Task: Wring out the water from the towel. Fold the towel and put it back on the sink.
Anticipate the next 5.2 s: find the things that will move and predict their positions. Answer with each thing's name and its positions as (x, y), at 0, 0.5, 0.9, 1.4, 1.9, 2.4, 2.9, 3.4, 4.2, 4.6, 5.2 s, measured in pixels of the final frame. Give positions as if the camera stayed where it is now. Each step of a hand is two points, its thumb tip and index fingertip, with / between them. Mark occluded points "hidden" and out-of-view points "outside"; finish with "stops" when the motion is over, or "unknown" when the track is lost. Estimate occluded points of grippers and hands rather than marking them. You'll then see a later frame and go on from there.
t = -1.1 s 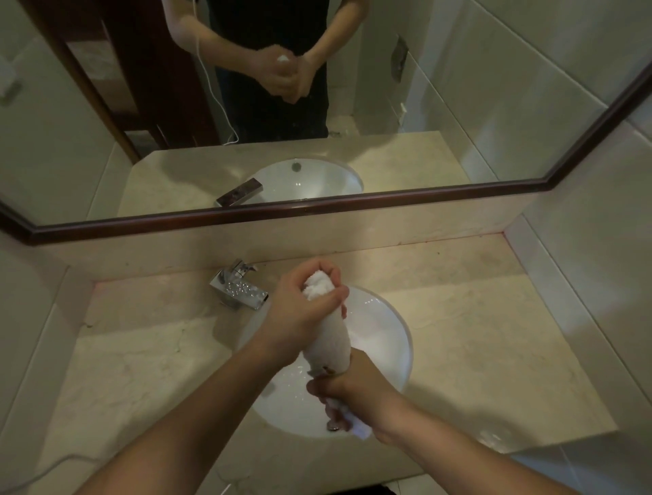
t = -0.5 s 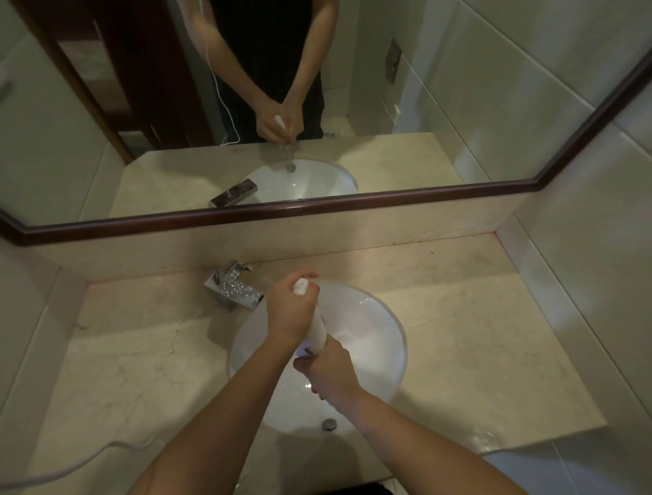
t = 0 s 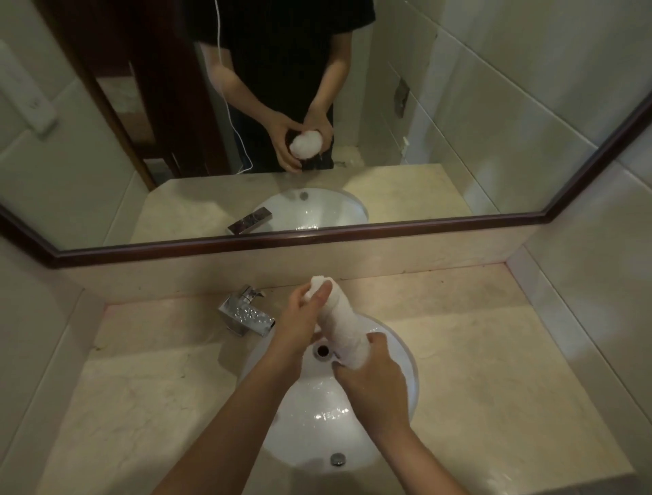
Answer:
white towel with a dark floral logo: (342, 329) (333, 328) (351, 339) (339, 351) (347, 322) (338, 305) (344, 286) (357, 320) (408, 316) (474, 338) (513, 392)
left hand: (331, 281)/(324, 283) (329, 288)/(318, 287) (304, 298)/(311, 270) (323, 293)/(307, 277) (310, 277)/(311, 246) (297, 268)/(302, 238) (325, 229)/(313, 224) (299, 242)/(306, 231) (382, 314)/(375, 265) (397, 247)/(436, 295) (483, 363)/(482, 353)
right hand: (334, 357)/(357, 343) (350, 390)/(356, 318) (370, 428)/(360, 332) (361, 398)/(355, 343) (382, 335)/(378, 270) (356, 234)/(366, 256) (367, 257)/(367, 254) (385, 244)/(376, 261) (450, 295)/(445, 285) (519, 317)/(508, 285) (554, 378)/(558, 365)

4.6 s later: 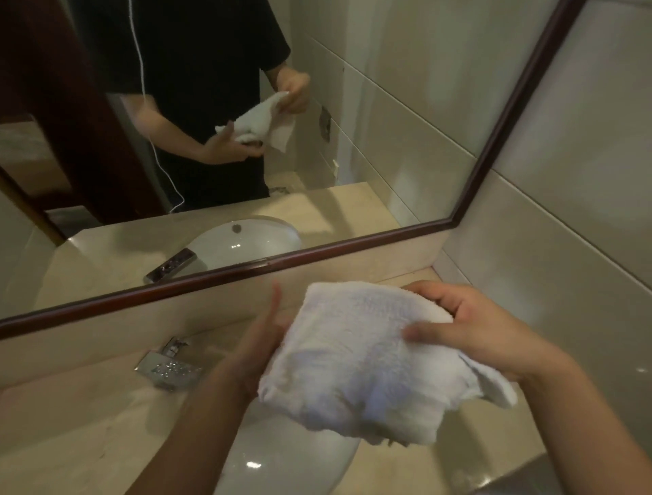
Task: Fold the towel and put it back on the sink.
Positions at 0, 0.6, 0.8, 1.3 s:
white towel with a dark floral logo: (369, 362) (445, 395) (448, 403) (444, 411)
left hand: (291, 282)/(338, 323) (414, 373)/(414, 363) (425, 391)/(420, 377) (416, 413)/(405, 380)
right hand: (401, 335)/(391, 305) (478, 373)/(481, 359) (471, 371)/(480, 358) (444, 399)/(445, 373)

